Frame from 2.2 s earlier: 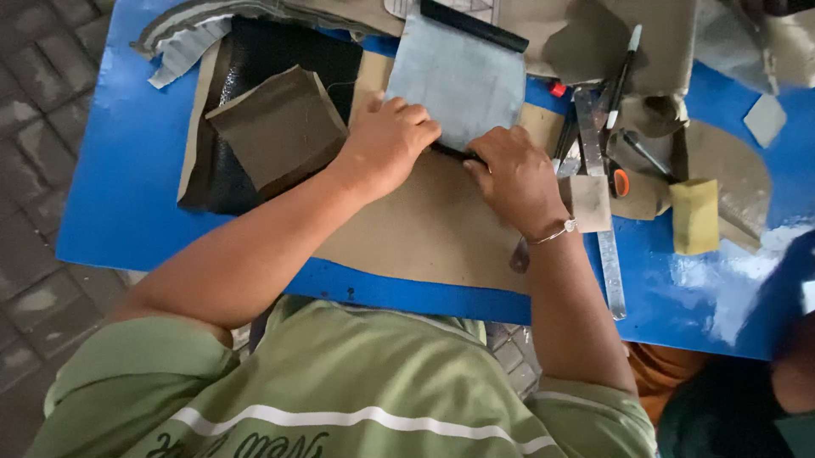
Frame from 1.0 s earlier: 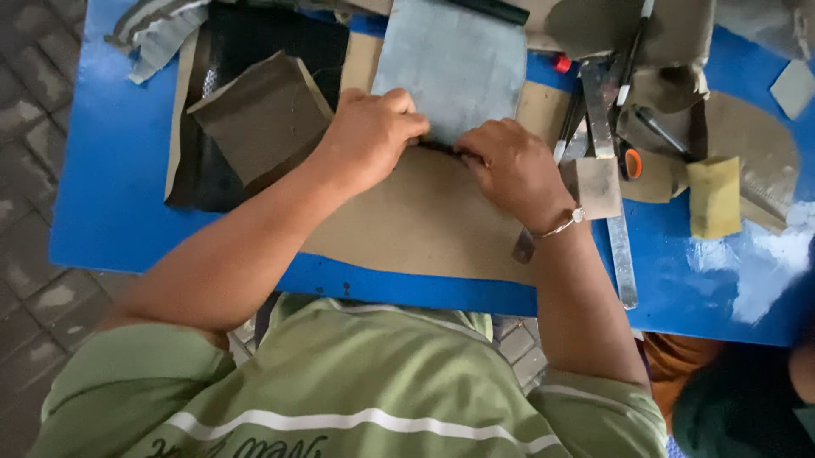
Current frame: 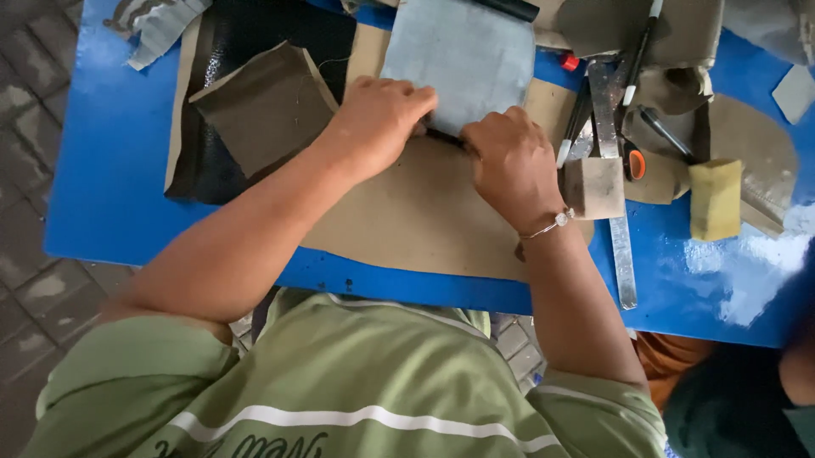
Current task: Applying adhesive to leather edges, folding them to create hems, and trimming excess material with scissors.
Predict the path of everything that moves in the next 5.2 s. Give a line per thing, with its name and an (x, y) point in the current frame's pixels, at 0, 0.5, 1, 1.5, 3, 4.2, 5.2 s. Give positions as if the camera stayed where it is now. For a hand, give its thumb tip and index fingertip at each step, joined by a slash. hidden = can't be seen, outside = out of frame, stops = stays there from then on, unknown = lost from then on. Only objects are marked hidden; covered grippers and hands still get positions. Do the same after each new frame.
left hand: (406, 120)/(417, 124) (413, 122)/(406, 132) (408, 120)/(412, 128) (396, 116)/(402, 131) (425, 136)/(419, 137) (426, 124)/(426, 117) (397, 115)/(410, 127)
right hand: (493, 149)/(486, 161) (474, 148)/(476, 145) (476, 142)/(477, 143) (474, 143)/(478, 131) (468, 161)/(471, 147) (472, 145)/(476, 146) (493, 139)/(479, 142)

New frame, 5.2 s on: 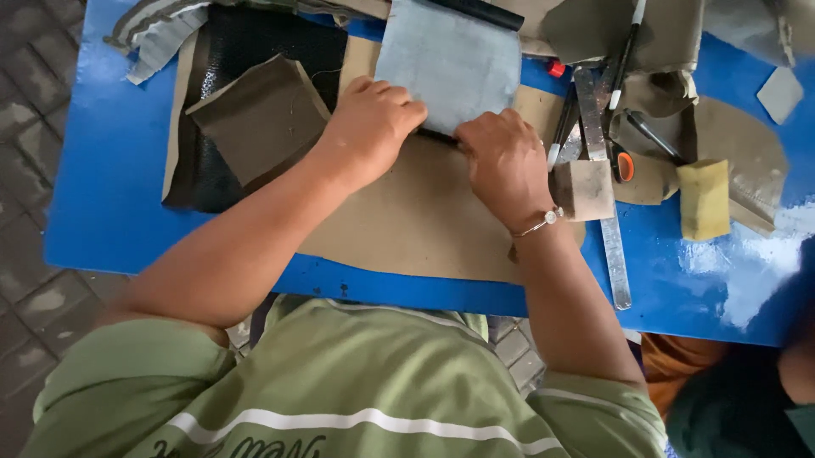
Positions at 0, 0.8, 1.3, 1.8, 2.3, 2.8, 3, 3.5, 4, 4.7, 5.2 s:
grey-backed leather piece with black folded edges: (448, 69) (445, 65) (430, 59) (445, 52) (443, 61) (447, 63) (446, 63) (446, 65) (447, 77) (440, 83) (442, 85)
small white and red glue tube: hidden hidden (436, 96) (379, 84) (460, 113) (503, 111) (498, 103) hidden hidden hidden hidden
left hand: (387, 123)/(400, 134) (449, 192)/(443, 136) (447, 195)/(448, 130) (448, 193)/(436, 135) (447, 201)/(446, 139) (441, 192)/(446, 135) (431, 182)/(430, 150) (402, 134)/(406, 131) (404, 143)/(402, 138) (412, 165)/(417, 149) (411, 168)/(413, 148)
right hand: (481, 144)/(467, 147) (466, 145)/(464, 130) (436, 56)/(433, 70) (367, 67)/(376, 61) (441, 104)/(449, 93) (480, 104)/(485, 86) (489, 97)/(491, 87) (477, 156)/(483, 140) (471, 165)/(480, 158) (481, 180)/(483, 164) (468, 181)/(466, 163)

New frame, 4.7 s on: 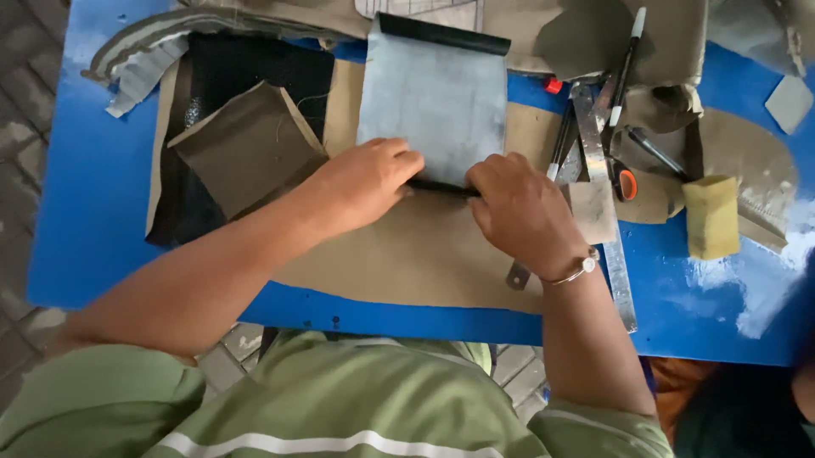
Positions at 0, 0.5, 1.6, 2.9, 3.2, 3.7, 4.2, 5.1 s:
grey-backed leather piece with black folded edges: (433, 107) (435, 110) (421, 114) (418, 124) stops
small white and red glue tube: hidden hidden (417, 169) (441, 193) (478, 195) (484, 204) (411, 189) (426, 192)
left hand: (407, 190)/(411, 173) (404, 195)/(407, 173) (425, 280)/(415, 220) (426, 271)/(398, 213) (428, 270)/(398, 213) (424, 270)/(394, 213) (417, 273)/(394, 217) (425, 271)/(400, 217)
right hand: (478, 206)/(479, 190) (464, 207)/(462, 188) (400, 165)/(400, 149) (425, 188)/(427, 182) (465, 186)/(472, 186) (474, 197)/(479, 195) (399, 182)/(403, 183) (413, 185)/(417, 183)

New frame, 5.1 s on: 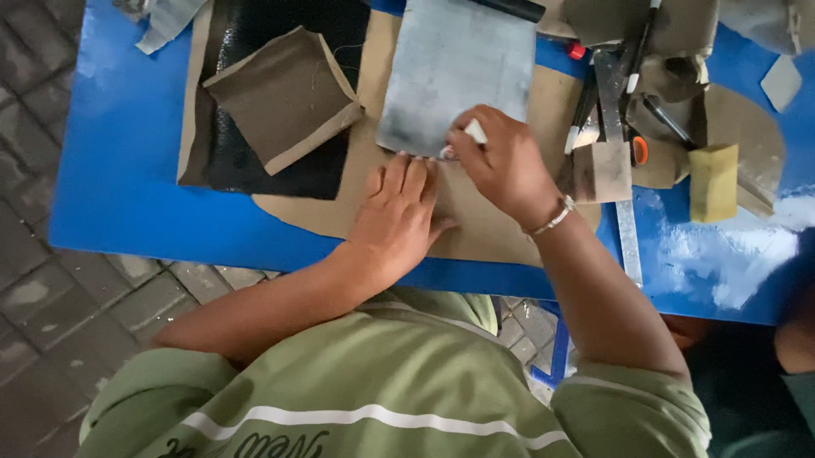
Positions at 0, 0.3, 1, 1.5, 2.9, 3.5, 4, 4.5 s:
grey-backed leather piece with black folded edges: (457, 76) (458, 76) (465, 69) (464, 66) (464, 71) (469, 62) stops
small white and red glue tube: (463, 140) (515, 148) (509, 128) (486, 147) (482, 148) (482, 148) (485, 146) (490, 147)
left hand: (453, 224)/(432, 168) (452, 225)/(432, 166) (441, 164)/(420, 141) (430, 147)/(425, 134) (408, 141)/(406, 152) (392, 129)/(413, 139) (416, 124)/(425, 131) (437, 130)/(407, 131)
right hand: (453, 132)/(454, 131) (504, 141)/(508, 139) (488, 133)/(494, 130) (477, 157)/(476, 140) (479, 160)/(484, 145) (509, 142)/(499, 153) (489, 140)/(482, 136) (501, 139)/(495, 151)

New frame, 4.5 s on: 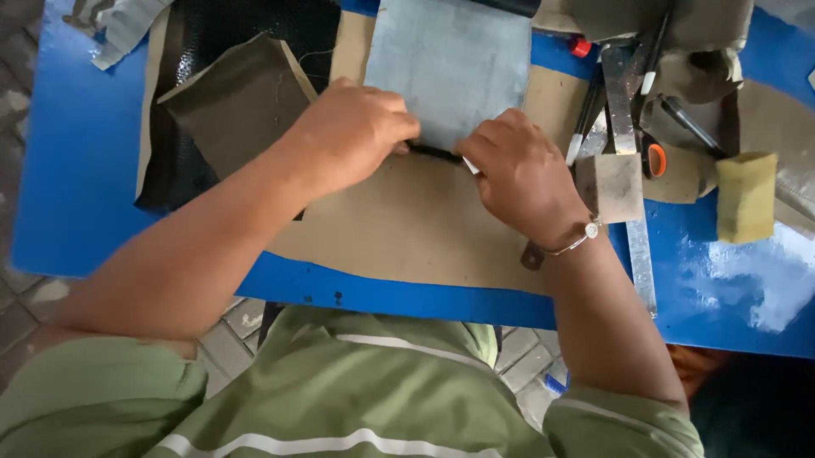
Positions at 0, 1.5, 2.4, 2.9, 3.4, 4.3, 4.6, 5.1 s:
small white and red glue tube: (471, 165) (483, 164) (483, 161) (482, 161) (483, 159) (444, 108) (354, 110) (414, 118)
left hand: (415, 146)/(383, 147) (389, 148)/(383, 137) (368, 143)/(381, 152) (383, 137)/(391, 143) (384, 149)/(397, 152) (462, 233)/(460, 153) (450, 220)/(425, 161) (452, 236)/(446, 166)
right hand: (484, 156)/(477, 171) (465, 159)/(457, 152) (472, 158)/(461, 153) (473, 160)/(464, 154) (491, 153)/(468, 150) (441, 87)/(424, 98) (346, 81)/(340, 92) (395, 115)/(397, 110)

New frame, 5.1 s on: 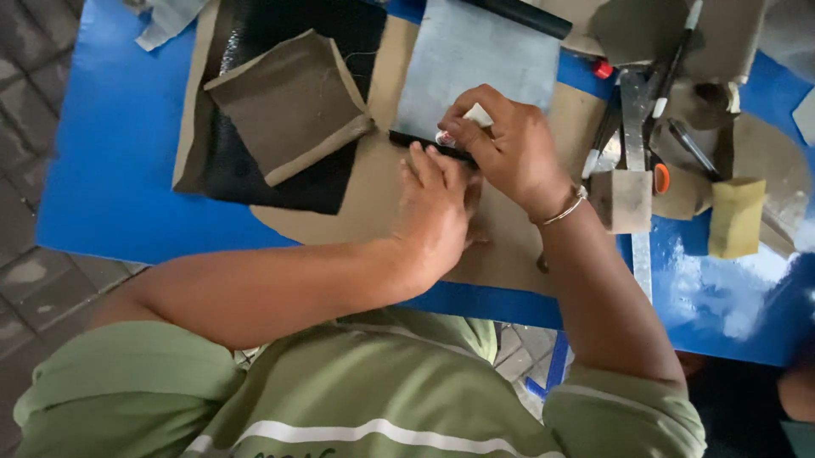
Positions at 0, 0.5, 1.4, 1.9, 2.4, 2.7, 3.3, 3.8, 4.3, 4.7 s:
small white and red glue tube: (463, 125) (514, 137) (486, 128) (458, 119) (551, 144) (537, 152) (510, 168) (511, 169) (517, 159) (521, 163)
left hand: (473, 238)/(474, 171) (484, 238)/(485, 166) (475, 237)/(466, 171) (485, 238)/(453, 172) (481, 230)/(485, 166) (458, 191)/(478, 156) (439, 148)/(429, 150) (444, 149)/(431, 151) (437, 127)/(430, 141) (440, 124)/(434, 135)
right hand: (446, 121)/(447, 116) (496, 134)/(500, 130) (470, 131)/(477, 121) (445, 122)/(448, 117) (535, 141)/(546, 143) (501, 177)/(506, 157) (503, 174)/(512, 167) (506, 176)/(513, 167) (520, 158)/(511, 150) (513, 159)/(513, 153)

